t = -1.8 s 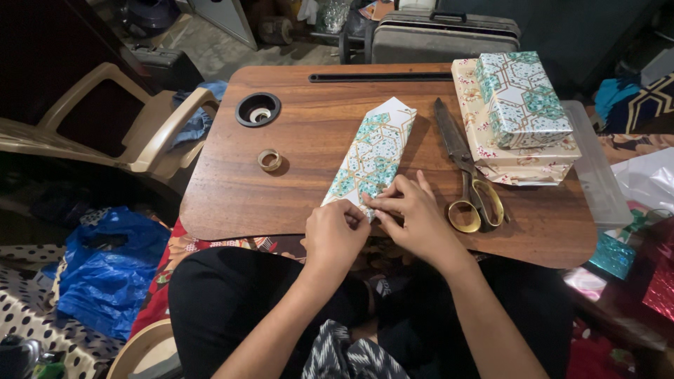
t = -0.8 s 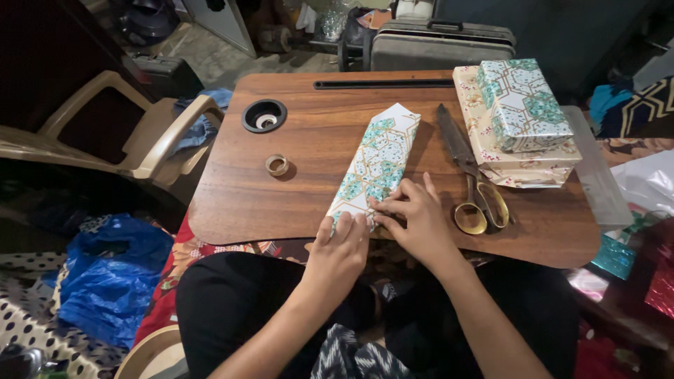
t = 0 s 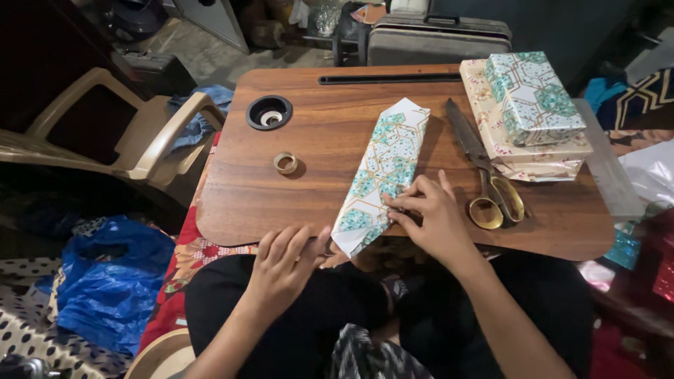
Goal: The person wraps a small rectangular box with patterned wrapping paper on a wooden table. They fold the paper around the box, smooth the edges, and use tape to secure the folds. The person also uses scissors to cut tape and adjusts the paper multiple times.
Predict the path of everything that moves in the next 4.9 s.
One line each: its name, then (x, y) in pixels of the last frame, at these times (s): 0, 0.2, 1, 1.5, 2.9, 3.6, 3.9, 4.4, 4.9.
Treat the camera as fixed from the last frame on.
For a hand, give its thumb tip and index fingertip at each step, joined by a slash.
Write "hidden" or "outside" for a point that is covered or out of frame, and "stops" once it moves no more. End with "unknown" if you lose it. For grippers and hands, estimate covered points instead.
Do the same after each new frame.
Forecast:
green and white patterned wrapping paper sheet: (383, 176) (382, 173) (379, 161) (378, 164) (383, 159) (383, 158) (385, 155) (386, 156) (392, 156)
left hand: (319, 259)/(325, 230) (336, 242)/(346, 215) (342, 229)/(344, 215) (339, 231)/(342, 189) (350, 199)/(345, 192) (349, 223)/(376, 217) (363, 213)/(369, 206) (379, 193)/(370, 181) (377, 197)/(383, 147)
right hand: (390, 217)/(384, 199) (386, 217)/(381, 198) (375, 219)/(382, 196) (374, 222)/(381, 196) (402, 221)/(380, 198) (407, 224)/(387, 201) (400, 222)/(381, 199) (401, 218)/(395, 189) (408, 218)/(397, 189)

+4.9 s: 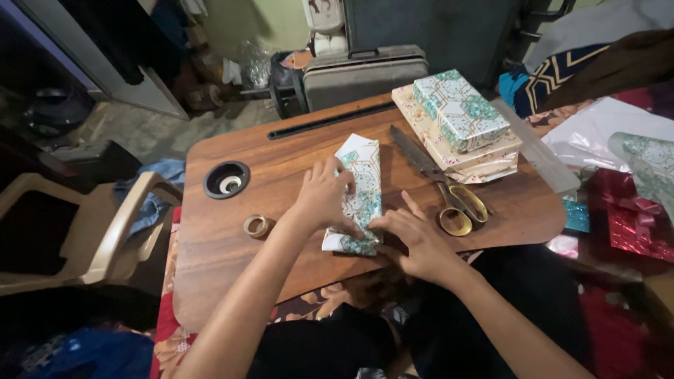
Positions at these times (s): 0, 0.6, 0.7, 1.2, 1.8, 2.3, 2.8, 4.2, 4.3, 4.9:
green and white patterned wrapping paper sheet: (360, 196) (354, 199) (354, 196) (352, 185) (340, 175) (355, 170) (356, 176) (364, 214) (364, 215) (374, 224)
small black box with green print: hidden hidden hidden hidden hidden (339, 190) (340, 188) (350, 188) (347, 191) (356, 201)
left hand: (357, 238)/(350, 189) (366, 169)/(332, 146) (362, 165)/(338, 160) (344, 151)/(347, 146) (325, 136)/(315, 121) (342, 142)/(333, 115) (326, 134)/(322, 123) (328, 198)/(325, 186) (321, 197)/(321, 184) (330, 208)/(335, 187)
right hand: (392, 251)/(374, 227) (383, 262)/(360, 247) (386, 263)/(363, 246) (385, 261)/(366, 248) (384, 246)/(374, 220) (370, 155)/(388, 103) (354, 148)/(359, 117) (372, 182)/(368, 174) (384, 176)/(376, 171) (406, 157)/(387, 155)

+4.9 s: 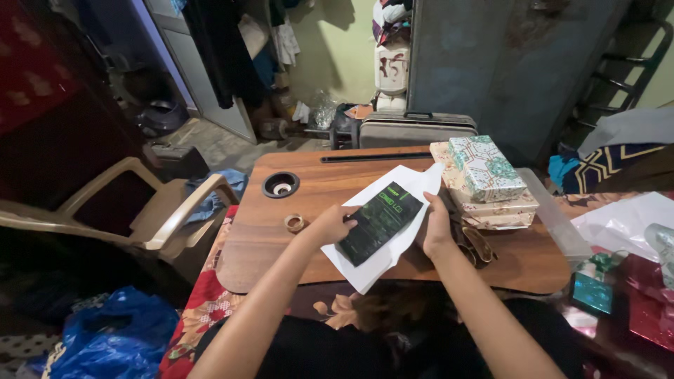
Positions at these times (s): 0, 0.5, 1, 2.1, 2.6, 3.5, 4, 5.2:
green and white patterned wrapping paper sheet: (390, 246) (404, 235) (389, 222) (377, 221) (379, 219) (381, 217) (378, 222) (381, 217)
small black box with green print: (378, 223) (385, 226) (375, 236) (363, 237) (362, 239) (368, 234) stops
left hand: (355, 223)/(364, 208) (360, 229)/(378, 209) (361, 232)/(376, 218) (368, 203)/(346, 207) (371, 205)/(359, 202) (386, 196)/(374, 194) (373, 205)/(354, 197) (370, 207)/(364, 197)
right hand: (427, 194)/(412, 190) (442, 201)/(440, 196) (407, 248)/(396, 230) (391, 233)/(381, 213) (403, 234)/(388, 221) (395, 229)/(384, 211) stops

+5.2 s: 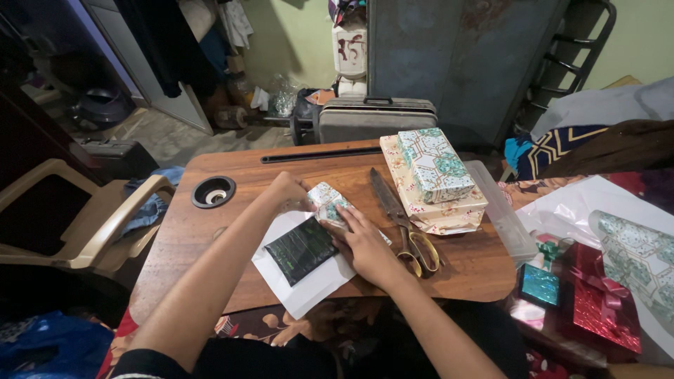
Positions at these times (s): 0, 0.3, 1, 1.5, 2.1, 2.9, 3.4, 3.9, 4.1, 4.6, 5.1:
green and white patterned wrapping paper sheet: (324, 223) (324, 270) (323, 273) (335, 249) (322, 249) (310, 240) (306, 235) (309, 230) (310, 225) (311, 231) (317, 228)
small black box with green print: (303, 248) (308, 254) (303, 251) (291, 244) (298, 249) (289, 257) (287, 257) (288, 254) (285, 250) (287, 253) (292, 249)
left hand: (316, 210)/(309, 198) (341, 207)/(343, 198) (347, 212)/(349, 187) (350, 215)/(337, 179) (317, 245)/(315, 208) (273, 326)/(275, 302) (270, 301)/(269, 295) (288, 301)/(286, 283) (301, 312)/(294, 285) (259, 260)/(249, 241) (262, 244)/(249, 239)
right hand: (333, 241)/(320, 220) (338, 245)/(334, 235) (347, 248)/(332, 227) (347, 265)/(367, 236) (332, 248)/(321, 229) (283, 278)/(313, 244) (283, 279)/(302, 240) (286, 259)/(302, 241) (273, 274)/(303, 234) (277, 272)/(305, 247) (279, 269)/(317, 232)

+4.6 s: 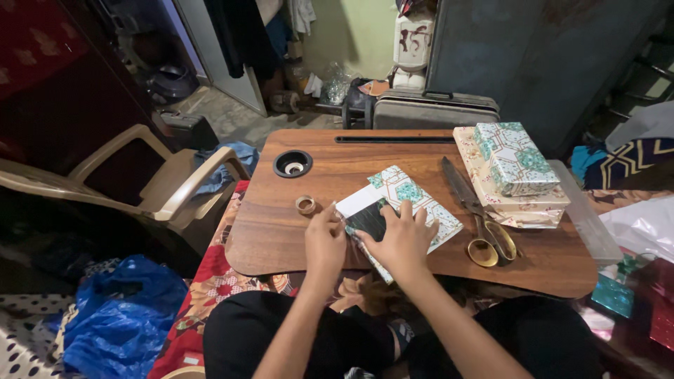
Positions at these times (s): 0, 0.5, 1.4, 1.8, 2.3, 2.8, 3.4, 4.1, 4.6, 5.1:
green and white patterned wrapping paper sheet: (394, 202) (397, 201) (402, 202) (404, 201) (405, 202) (403, 199) (407, 202) (400, 202) (402, 201) (420, 203)
left hand: (342, 223)/(334, 204) (340, 210)/(329, 204) (350, 206)/(343, 200) (369, 225)/(365, 207) (389, 193)/(367, 196) (385, 180)/(382, 183) (393, 187)/(387, 182) (383, 177)/(377, 171) (385, 189)/(376, 180) (400, 187)/(400, 184)
right hand: (359, 236)/(386, 216) (361, 233)/(399, 203) (356, 231)/(399, 201) (362, 233)/(399, 201) (358, 234)/(396, 201) (361, 232)/(402, 198) stops

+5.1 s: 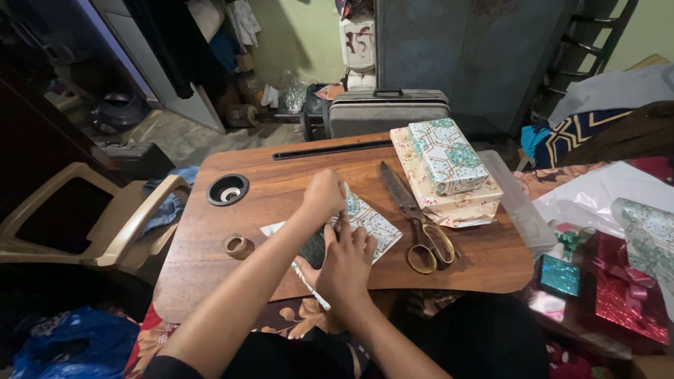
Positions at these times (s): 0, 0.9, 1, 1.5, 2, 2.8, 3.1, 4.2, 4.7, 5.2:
green and white patterned wrapping paper sheet: (356, 218) (344, 256) (346, 255) (347, 245) (340, 255) (329, 242) (329, 240) (321, 224) (323, 236) (319, 233)
small black box with green print: (314, 247) (324, 258) (324, 258) (329, 250) (326, 253) (310, 240) (311, 239) (298, 241) (290, 232) hidden
left hand: (340, 202)/(340, 198) (356, 234)/(352, 222) (339, 234)/(344, 214) (300, 265)/(301, 259) (315, 302)/(321, 261) (297, 259)/(295, 258) (298, 246)/(295, 246) (342, 245)/(352, 233) (354, 238)/(340, 218) (339, 236)/(335, 224)
right hand: (297, 261)/(333, 219) (354, 207)/(338, 198) (350, 216)/(342, 210) (352, 221)/(351, 218) (358, 237)/(347, 214) (349, 256)/(347, 228) (376, 294)/(348, 234) (383, 284)/(355, 231) (371, 233)/(355, 195) (357, 248)/(340, 215)

